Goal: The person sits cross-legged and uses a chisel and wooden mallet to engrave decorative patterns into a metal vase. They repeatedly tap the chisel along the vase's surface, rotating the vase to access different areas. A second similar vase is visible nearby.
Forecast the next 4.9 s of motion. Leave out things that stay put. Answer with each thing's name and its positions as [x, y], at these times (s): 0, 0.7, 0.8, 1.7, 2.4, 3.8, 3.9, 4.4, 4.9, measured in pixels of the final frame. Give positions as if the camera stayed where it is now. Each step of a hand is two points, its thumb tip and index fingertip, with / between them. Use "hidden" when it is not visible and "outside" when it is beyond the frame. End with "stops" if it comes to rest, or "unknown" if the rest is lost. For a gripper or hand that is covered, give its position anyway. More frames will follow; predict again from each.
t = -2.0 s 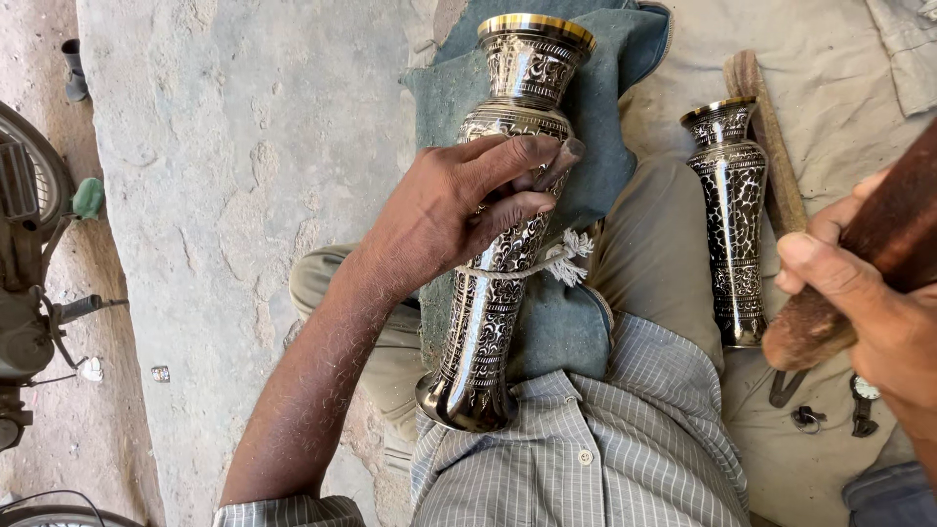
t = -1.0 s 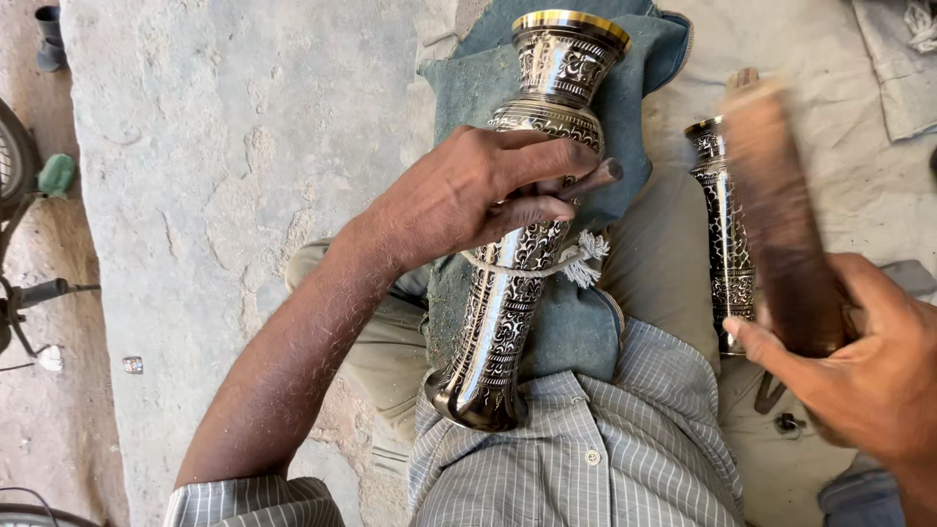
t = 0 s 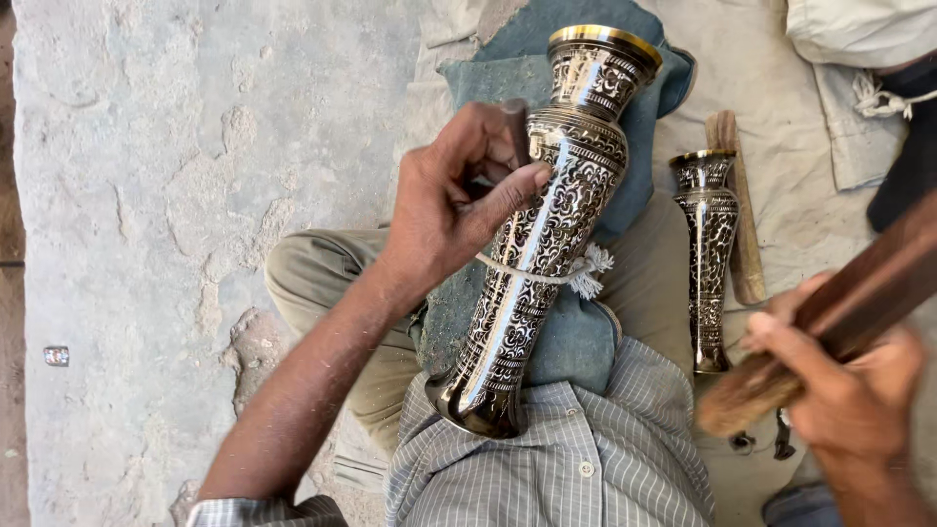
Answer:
small metal chisel: [520, 139] [508, 150] [510, 150] [560, 143] [580, 148] [487, 197] [439, 203] [407, 282] [471, 373]
dark wooden mallet stick: [857, 305] hidden hidden [810, 103] [874, 133] [744, 234] [708, 306] [690, 335] [661, 378]
left hand: [543, 173]/[518, 146] [534, 176]/[506, 137] [536, 177]/[510, 135] [583, 168]/[560, 146] [595, 183]/[568, 165] [529, 224]/[506, 185] [460, 225]/[433, 199] [423, 282]/[414, 273] [506, 357]/[487, 346]
right hand: [780, 334]/[813, 309] [846, 123]/[856, 96] [848, 123]/[859, 98] [811, 185]/[822, 175] [807, 200]/[820, 198] [705, 329]/[748, 276] [671, 349]/[712, 303] [574, 375]/[577, 327] [543, 394]/[531, 312]

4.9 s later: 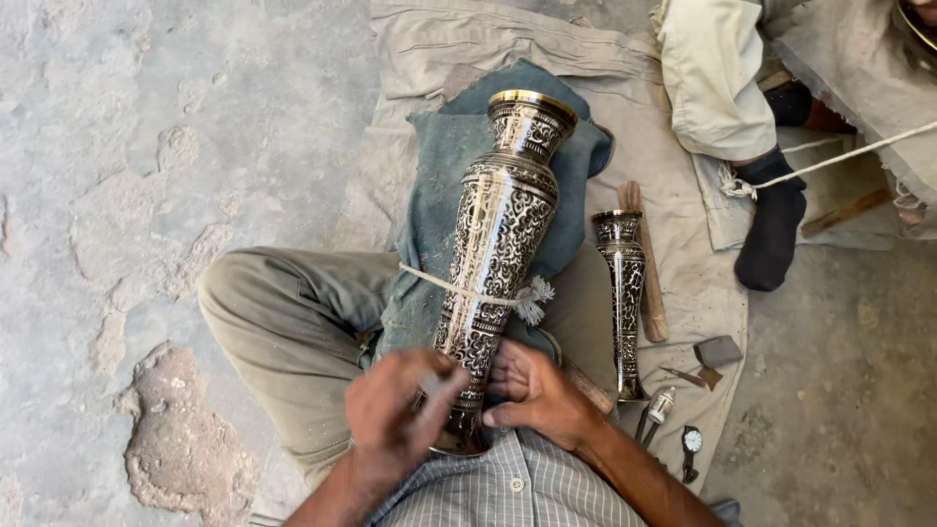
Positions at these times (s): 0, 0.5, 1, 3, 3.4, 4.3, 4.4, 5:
small metal chisel: [427, 391] [465, 372] [534, 478] [514, 162] [512, 155] stops
dark wooden mallet stick: [589, 391] [589, 391] [585, 377] [700, 49] [672, 131] [650, 120] [710, 76] [725, 73]
left hand: [460, 375]/[443, 365] [488, 391]/[473, 364] [531, 504]/[531, 485] [523, 200]/[519, 144] [520, 196]/[512, 143] [514, 195]/[504, 142] stops
right hand: [485, 420]/[473, 345] [494, 388]/[493, 349] [563, 400]/[571, 367] [721, 166]/[728, 153] [748, 173]/[748, 152] [741, 151]/[727, 115] [747, 137]/[736, 105] [731, 153]/[722, 126]

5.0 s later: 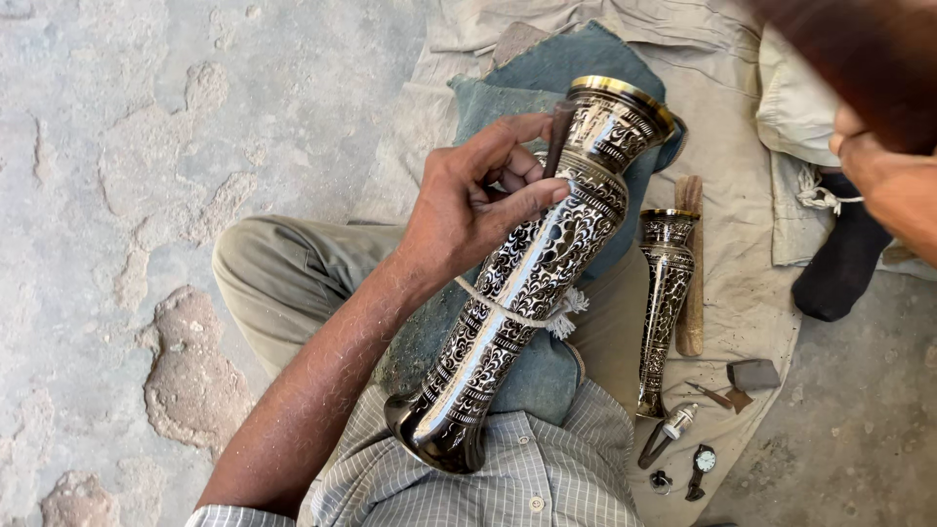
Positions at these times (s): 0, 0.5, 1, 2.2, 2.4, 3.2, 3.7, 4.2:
small metal chisel: [556, 143] [554, 145] [553, 142] [636, 229] [635, 231] [630, 218] [631, 208] [628, 205]
dark wooden mallet stick: [864, 66] [839, 70] [857, 80] [839, 268] [850, 270] [870, 247] [882, 228] [875, 212]
left hand: [561, 191]/[557, 123] [558, 193]/[553, 127] [565, 184]/[560, 120] [602, 255]/[661, 209] [602, 258]/[660, 213] [608, 251]/[651, 199] [609, 243]/[648, 190] [607, 237]/[638, 183]
right hand: [836, 165]/[833, 130] [824, 192]/[830, 164] [816, 236]/[830, 215] [793, 337]/[824, 327] [790, 328]/[813, 312] [808, 311]/[825, 292] [816, 293]/[830, 288] [807, 288]/[813, 296]

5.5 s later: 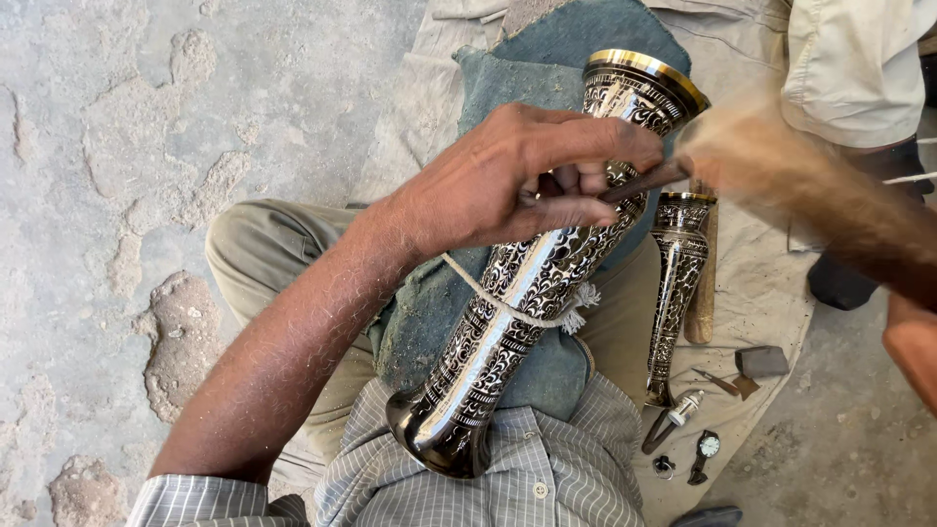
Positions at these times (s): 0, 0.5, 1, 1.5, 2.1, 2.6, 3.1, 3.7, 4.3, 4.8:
small metal chisel: [640, 184] [568, 131] [587, 135] [543, 150] [563, 140] [565, 139] [570, 142] [563, 142] [571, 143] [593, 172]
dark wooden mallet stick: [827, 198] [935, 40] outside outside [781, 83] [840, 71] [800, 85] outside hidden hidden
left hand: [619, 221]/[655, 148] [575, 184]/[570, 112] [584, 187]/[582, 126] [580, 179]/[531, 167] [584, 175]/[562, 121] [583, 177]/[568, 117] [587, 180]/[576, 119] [586, 179]/[567, 134] [589, 183]/[573, 136] [591, 217]/[587, 166]
right hand: [862, 269]/[871, 249] [865, 237]/[874, 201] [876, 209]/[880, 160] [930, 155]/[931, 84] outside [930, 154]/outside [918, 171]/outside [904, 173]/outside [893, 184]/outside [861, 207]/[905, 133]

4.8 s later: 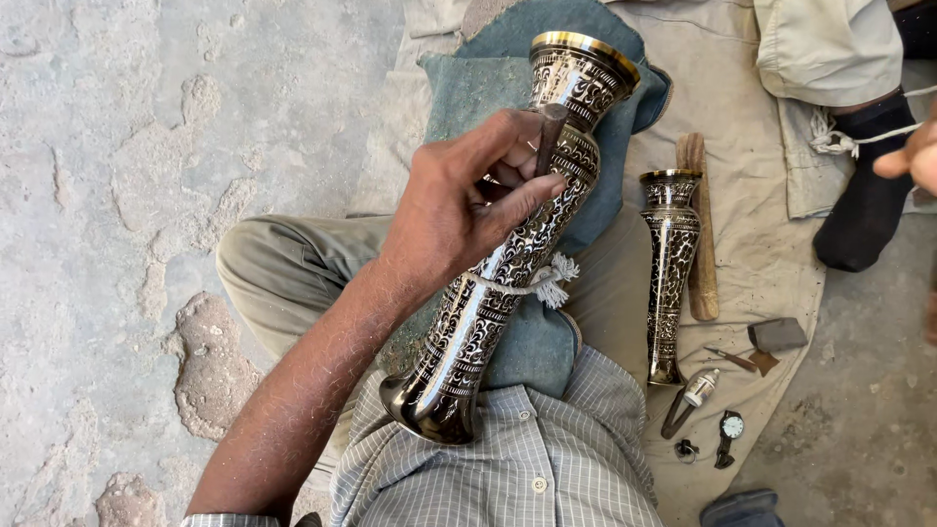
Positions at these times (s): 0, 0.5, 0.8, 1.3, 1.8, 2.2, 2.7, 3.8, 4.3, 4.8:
small metal chisel: [548, 143] [548, 147] [553, 149] [555, 157] [562, 151] [563, 158] [564, 156] [576, 155] [589, 156] [315, 260]
dark wooden mallet stick: hidden [828, 88] [851, 106] [730, 153] [724, 130] [724, 141] [861, 281] [828, 306] [840, 308] [649, 315]
left hand: [553, 186]/[541, 138] [557, 192]/[554, 131] [556, 194]/[555, 132] [559, 193]/[561, 136] [559, 193]/[565, 126] [559, 197]/[564, 129] [562, 196]/[562, 137] [572, 193]/[587, 129] [583, 192]/[592, 128] [328, 269]/[311, 244]
right hand: [832, 152]/[858, 73] [816, 208]/[843, 145] [813, 210]/[841, 150] [798, 215]/[825, 158] [786, 211]/[816, 159] [781, 207]/[812, 157] [778, 221]/[811, 175] [770, 289]/[807, 254] [763, 277]/[800, 243] [625, 316]/[638, 310]

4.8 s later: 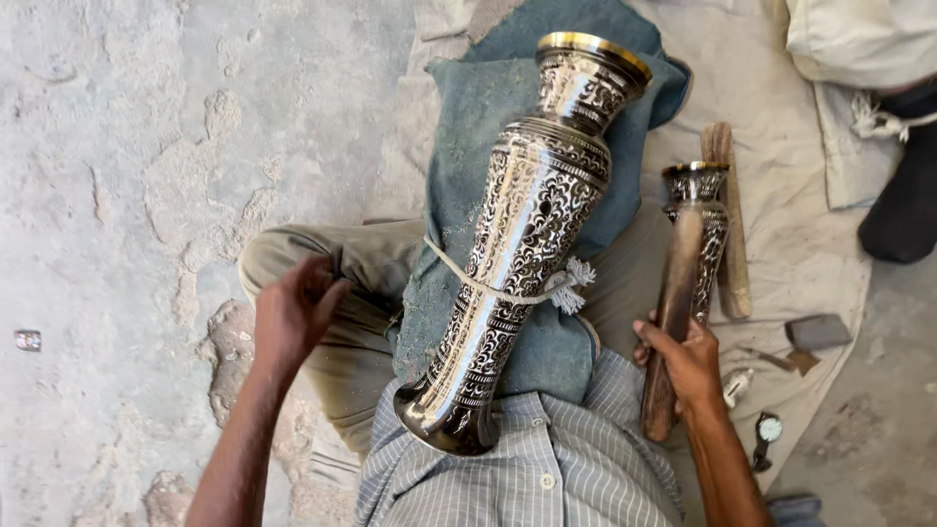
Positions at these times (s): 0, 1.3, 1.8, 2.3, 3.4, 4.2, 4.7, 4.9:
small metal chisel: [334, 268] [566, 144] [604, 160] [610, 181] [543, 135] [551, 133] stops
dark wooden mallet stick: [674, 315] [826, 268] outside outside [790, 63] [742, 72] [876, 77] [816, 77]
left hand: [346, 276]/[329, 252] [563, 195]/[563, 139] [582, 203]/[606, 139] [591, 215]/[617, 163] [562, 177]/[542, 120] [562, 176]/[556, 111] stops
right hand: [649, 315]/[663, 309] [744, 308]/[781, 268] [840, 267]/[874, 235] [868, 250]/[903, 228] [870, 160]/[893, 151] [845, 149]/[866, 131] [839, 153]/[859, 130] [835, 152]/[855, 129]

